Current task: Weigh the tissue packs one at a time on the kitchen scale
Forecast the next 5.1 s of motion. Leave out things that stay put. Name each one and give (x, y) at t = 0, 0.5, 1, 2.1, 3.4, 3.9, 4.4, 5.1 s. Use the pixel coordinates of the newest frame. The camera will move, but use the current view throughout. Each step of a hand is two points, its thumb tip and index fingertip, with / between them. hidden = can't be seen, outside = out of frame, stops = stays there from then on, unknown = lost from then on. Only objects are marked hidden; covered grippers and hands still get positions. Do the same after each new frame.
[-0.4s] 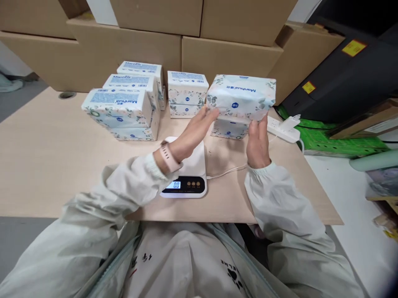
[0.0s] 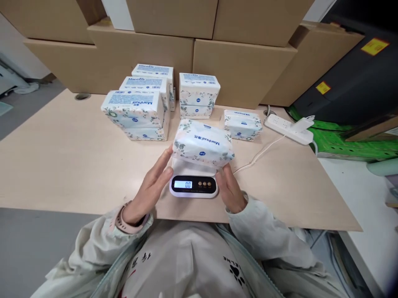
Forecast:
Manhua tissue pack: (203, 144) (198, 148) (198, 148) (198, 148) (197, 113) stops
Manhua tissue pack: (241, 124) (241, 124) (241, 124) (241, 124) (241, 124) (241, 124) (244, 121) (197, 143)
left hand: (173, 164)/(175, 145) (151, 153)/(160, 150) (150, 151)/(156, 153) (149, 152)/(158, 151) (186, 114)/(192, 108) (195, 112)/(190, 100) (236, 101)/(250, 111) (143, 145)/(156, 130)
right hand: (215, 172)/(214, 151) (253, 169)/(242, 153) (262, 167)/(242, 164) (262, 167)/(239, 165) unknown

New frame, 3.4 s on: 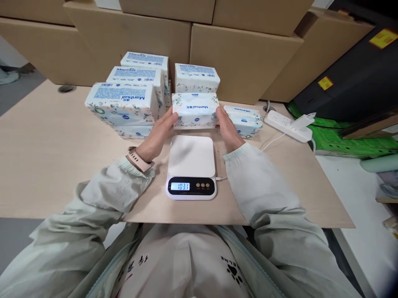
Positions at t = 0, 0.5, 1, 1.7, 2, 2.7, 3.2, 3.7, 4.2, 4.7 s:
Manhua tissue pack: (244, 121) (244, 121) (245, 118) (195, 143) stops
left hand: (183, 111)/(189, 104) (193, 109)/(187, 95) (238, 96)/(252, 108) (135, 147)/(150, 129) (129, 142)/(154, 132) (134, 141)/(158, 136) (131, 139)/(154, 137) (132, 139)/(156, 140) (136, 140)/(158, 142) (137, 140)/(159, 142)

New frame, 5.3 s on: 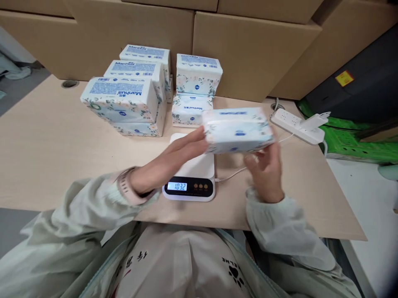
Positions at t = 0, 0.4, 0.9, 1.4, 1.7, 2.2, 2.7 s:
Manhua tissue pack: (238, 130) (263, 119) (252, 115) stops
Manhua tissue pack: (120, 99) (120, 99) (120, 99) (187, 124) (250, 83) stops
left hand: (215, 138)/(226, 127) (258, 109)/(259, 119) (38, 89)/(74, 92) (142, 152)/(163, 130) (140, 145)/(156, 131) (133, 141)/(153, 132) (135, 140)/(154, 134)

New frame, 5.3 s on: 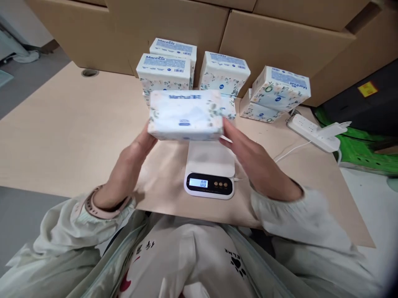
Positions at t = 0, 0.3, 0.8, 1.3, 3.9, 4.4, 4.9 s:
Manhua tissue pack: (186, 114) (218, 141) (274, 126) stops
Manhua tissue pack: (164, 72) (164, 72) (164, 72) (164, 72) (214, 120) (221, 143) (221, 143)
left hand: (143, 140)/(166, 119) (183, 143)/(191, 133) (170, 136)/(183, 133) (169, 136)/(182, 136) (184, 146)/(199, 115) (172, 141)/(181, 128) (173, 140)/(184, 134)
right hand: (237, 146)/(228, 121) (265, 158)/(248, 147) (278, 156)/(255, 153) (268, 158)/(251, 156) (253, 146)/(244, 116) (271, 165)/(257, 152) (269, 165)/(252, 156)

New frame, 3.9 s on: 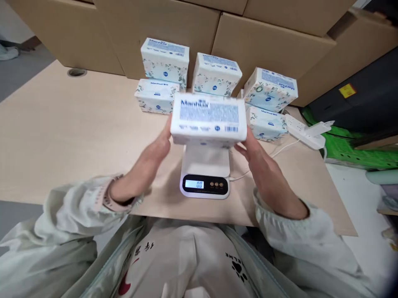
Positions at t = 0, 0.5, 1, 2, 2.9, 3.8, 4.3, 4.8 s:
Manhua tissue pack: (209, 120) (216, 143) (216, 143) (216, 143) (290, 109) stops
Manhua tissue pack: (155, 96) (155, 96) (155, 96) (155, 96) (155, 96) (155, 96) (216, 110) (214, 143)
left hand: (179, 148)/(194, 115) (167, 142)/(175, 128) (167, 141)/(179, 134) (168, 142)/(181, 138) (284, 100)/(282, 103) unknown
right hand: (248, 146)/(238, 116) (265, 163)/(251, 151) (262, 163)/(247, 155) (261, 164)/(245, 159) (294, 118)/(300, 114) (162, 86)/(165, 93) (258, 138)/(256, 113) (275, 159)/(252, 152)

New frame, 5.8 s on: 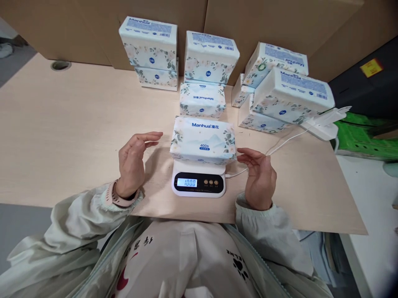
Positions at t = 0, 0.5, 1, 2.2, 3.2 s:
Manhua tissue pack: (203, 140) (203, 140) (203, 140) (203, 140) (217, 67)
left hand: (143, 137)/(157, 142) (145, 139)/(158, 141) (146, 138)/(160, 141) (149, 140)/(162, 140) (190, 98)/(192, 74)
right hand: (269, 154)/(240, 151) (265, 156)/(237, 152) (263, 156)/(237, 153) (256, 156)/(236, 151) (221, 101)/(235, 84)

